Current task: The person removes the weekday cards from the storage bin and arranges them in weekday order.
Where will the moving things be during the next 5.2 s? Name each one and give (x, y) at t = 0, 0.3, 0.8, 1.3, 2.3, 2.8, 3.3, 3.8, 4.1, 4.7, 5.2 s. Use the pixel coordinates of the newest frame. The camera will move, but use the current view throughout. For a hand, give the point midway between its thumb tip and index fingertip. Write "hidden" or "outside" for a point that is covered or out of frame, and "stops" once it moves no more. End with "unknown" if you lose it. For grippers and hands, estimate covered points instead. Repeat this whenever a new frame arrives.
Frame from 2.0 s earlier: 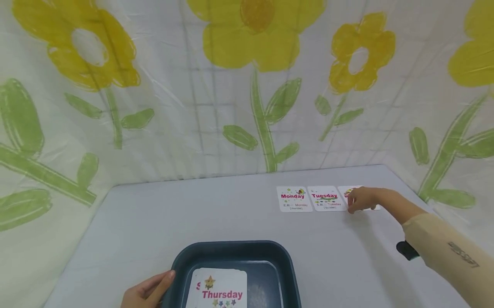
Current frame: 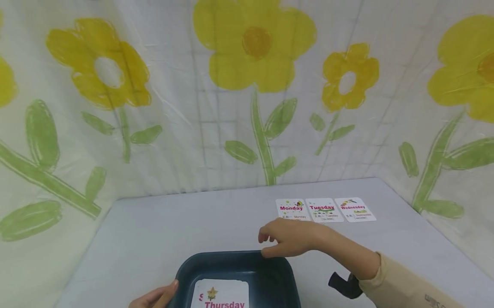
Thursday card: (225, 305) (225, 305) (225, 305) (225, 305) (222, 305) (222, 305) (222, 304) (224, 302) (229, 301) (261, 281) (292, 271)
right hand: (258, 252) (245, 270) (226, 297) outside outside outside outside outside (216, 306) (249, 290) (282, 280)

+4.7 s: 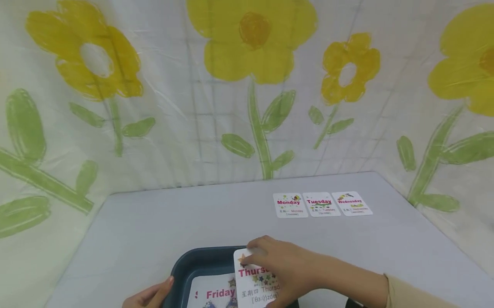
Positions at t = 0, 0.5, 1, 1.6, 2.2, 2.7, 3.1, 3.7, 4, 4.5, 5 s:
Thursday card: (259, 279) (290, 268) (312, 258) (301, 241) (298, 235) stops
right hand: (246, 287) (280, 276) (303, 267) (295, 248) (291, 242) (292, 243) (292, 242) (293, 243) (304, 245) (313, 250) (309, 250)

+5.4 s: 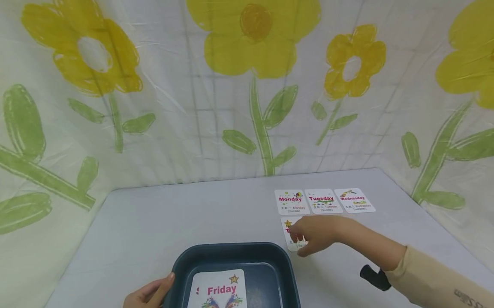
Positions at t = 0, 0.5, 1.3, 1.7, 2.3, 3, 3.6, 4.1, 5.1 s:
right hand: (294, 252) (265, 264) (222, 289) (213, 301) (203, 294) (204, 293) (197, 305) (196, 306) (193, 306)

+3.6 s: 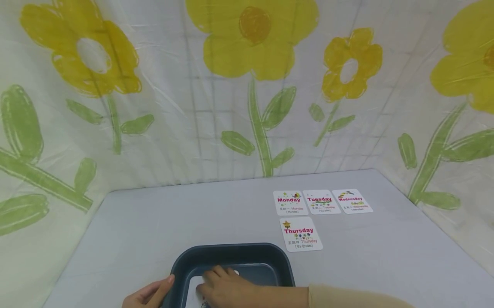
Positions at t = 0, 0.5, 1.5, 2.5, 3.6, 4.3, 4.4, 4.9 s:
Friday card: (218, 299) (218, 299) (215, 299) (215, 296) (214, 289) (242, 277) (247, 275) (275, 260)
right hand: (196, 307) (195, 307) (192, 307) (204, 303) (201, 297) (231, 287) (237, 284) (267, 269)

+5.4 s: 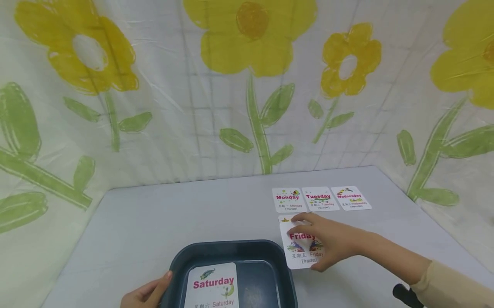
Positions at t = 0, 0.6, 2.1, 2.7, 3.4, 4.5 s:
Friday card: (304, 245) (335, 235) (335, 228) stops
right hand: (296, 253) (328, 244) (326, 236) (327, 236) (337, 238) (291, 241)

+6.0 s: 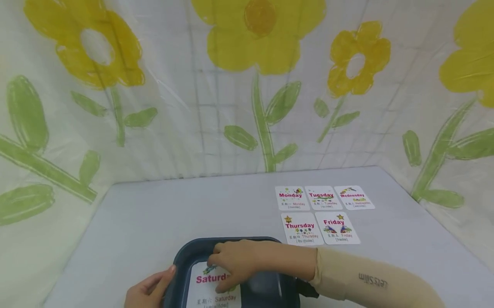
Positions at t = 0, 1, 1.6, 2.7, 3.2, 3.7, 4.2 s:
Saturday card: (215, 288) (215, 288) (215, 288) (212, 289) (210, 293) (210, 287) (233, 276)
right hand: (208, 280) (199, 293) (202, 289) (193, 290) (190, 289) (192, 292) (217, 279)

